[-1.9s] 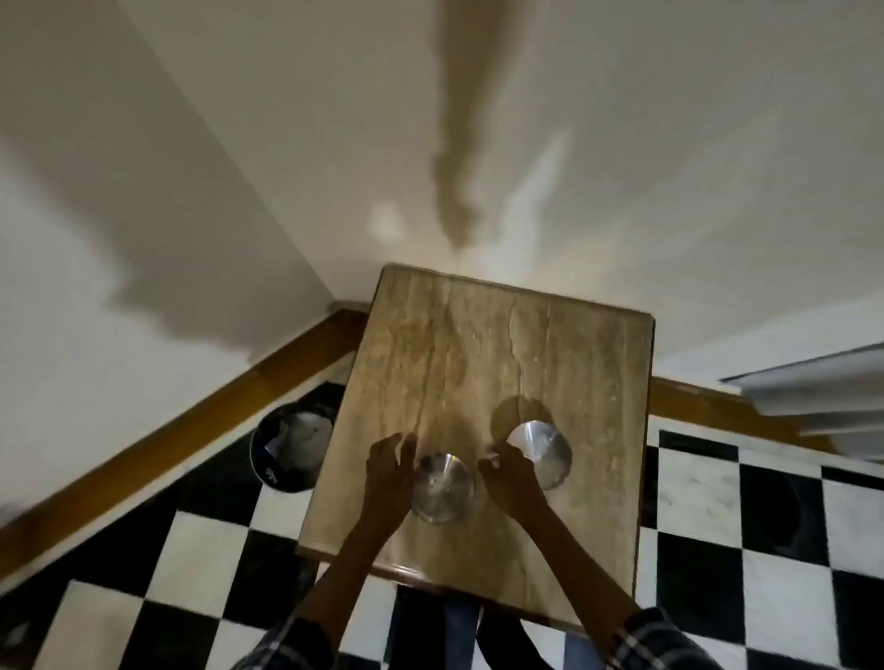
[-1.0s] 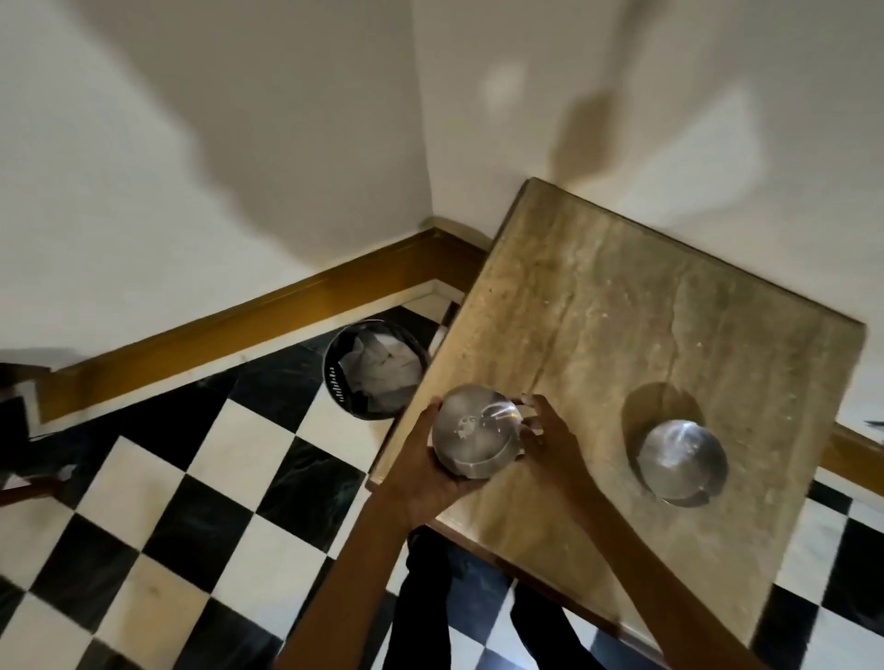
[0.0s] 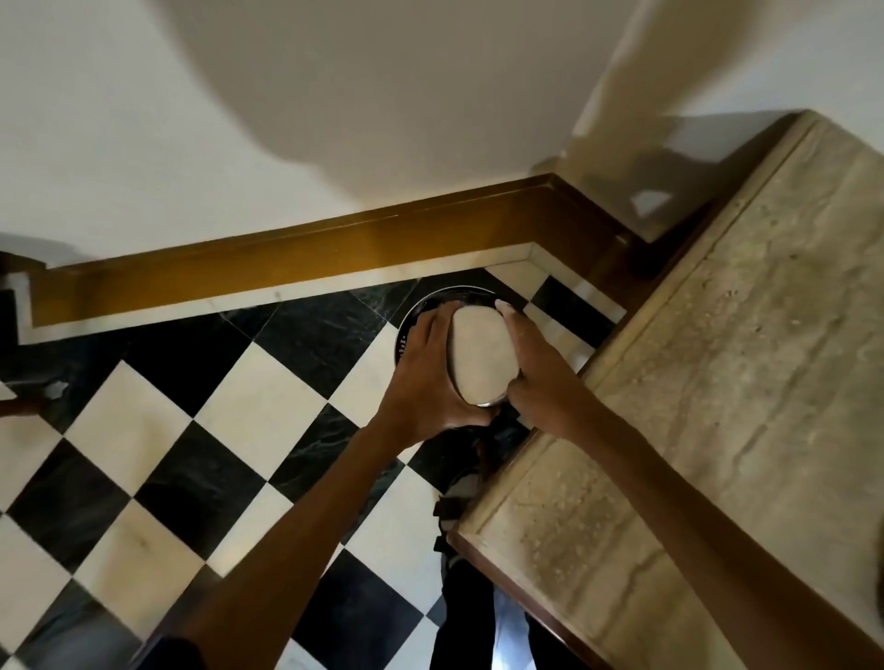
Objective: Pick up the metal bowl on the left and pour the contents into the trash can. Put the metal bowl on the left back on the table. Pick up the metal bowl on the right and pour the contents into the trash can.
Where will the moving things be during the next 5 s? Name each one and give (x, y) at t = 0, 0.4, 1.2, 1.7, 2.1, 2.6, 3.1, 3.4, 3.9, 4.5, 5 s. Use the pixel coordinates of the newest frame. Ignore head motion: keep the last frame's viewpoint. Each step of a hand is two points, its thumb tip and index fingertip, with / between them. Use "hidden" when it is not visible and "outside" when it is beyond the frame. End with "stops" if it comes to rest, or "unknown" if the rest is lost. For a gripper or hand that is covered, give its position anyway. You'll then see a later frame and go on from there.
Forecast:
round metal bowl: (482, 355) (486, 337) (481, 357) (484, 354) (483, 330) (729, 376) outside outside stops
round metal bowl: outside outside outside outside outside outside outside outside outside (799, 558) (492, 358)
left hand: (499, 413)/(458, 307) (505, 381)/(455, 297) (505, 387)/(449, 314) (501, 398)/(451, 305) (474, 323)/(503, 315) (717, 366)/(707, 348) outside outside outside (853, 553)/(834, 616) (482, 348)/(493, 359)
right hand: (504, 386)/(497, 301) (445, 408)/(474, 324) (433, 423)/(458, 330) (441, 426)/(460, 344) (560, 322)/(538, 300) (865, 412)/(854, 372) outside outside outside outside (573, 331)/(534, 358)

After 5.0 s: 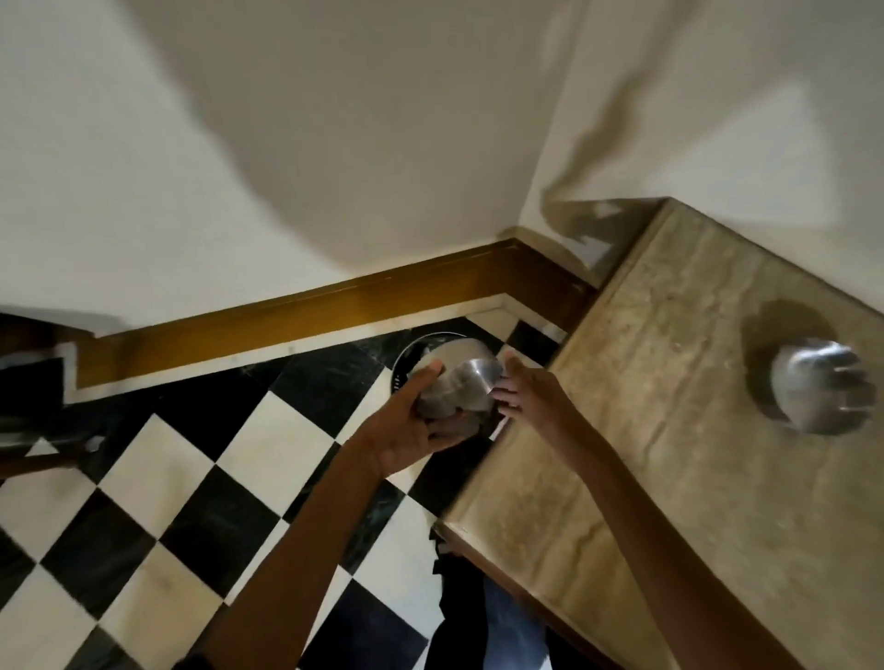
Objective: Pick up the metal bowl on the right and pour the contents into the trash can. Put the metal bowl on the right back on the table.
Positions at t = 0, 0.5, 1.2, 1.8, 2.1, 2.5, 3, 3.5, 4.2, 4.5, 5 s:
round metal bowl: (457, 381) (445, 380) (449, 378) (446, 387) (447, 389) (448, 382) (452, 378) (442, 382) (623, 441) (761, 517) outside
left hand: (444, 371)/(457, 381) (456, 422)/(420, 345) (468, 416)/(424, 344) (471, 414)/(424, 358) (466, 411)/(425, 358) (466, 420)/(424, 349) (468, 416)/(428, 349) (470, 414)/(422, 353) (577, 414)/(585, 417) (738, 481)/(718, 485) (872, 447)/(847, 450)
right hand: (503, 356)/(481, 376) (466, 338)/(464, 354) (430, 378)/(458, 324) (411, 434)/(432, 363) (411, 436)/(434, 372) (408, 437)/(430, 371) (413, 435)/(431, 369) (429, 410)/(444, 362) (676, 433)/(665, 411) (818, 515)/(795, 487) outside

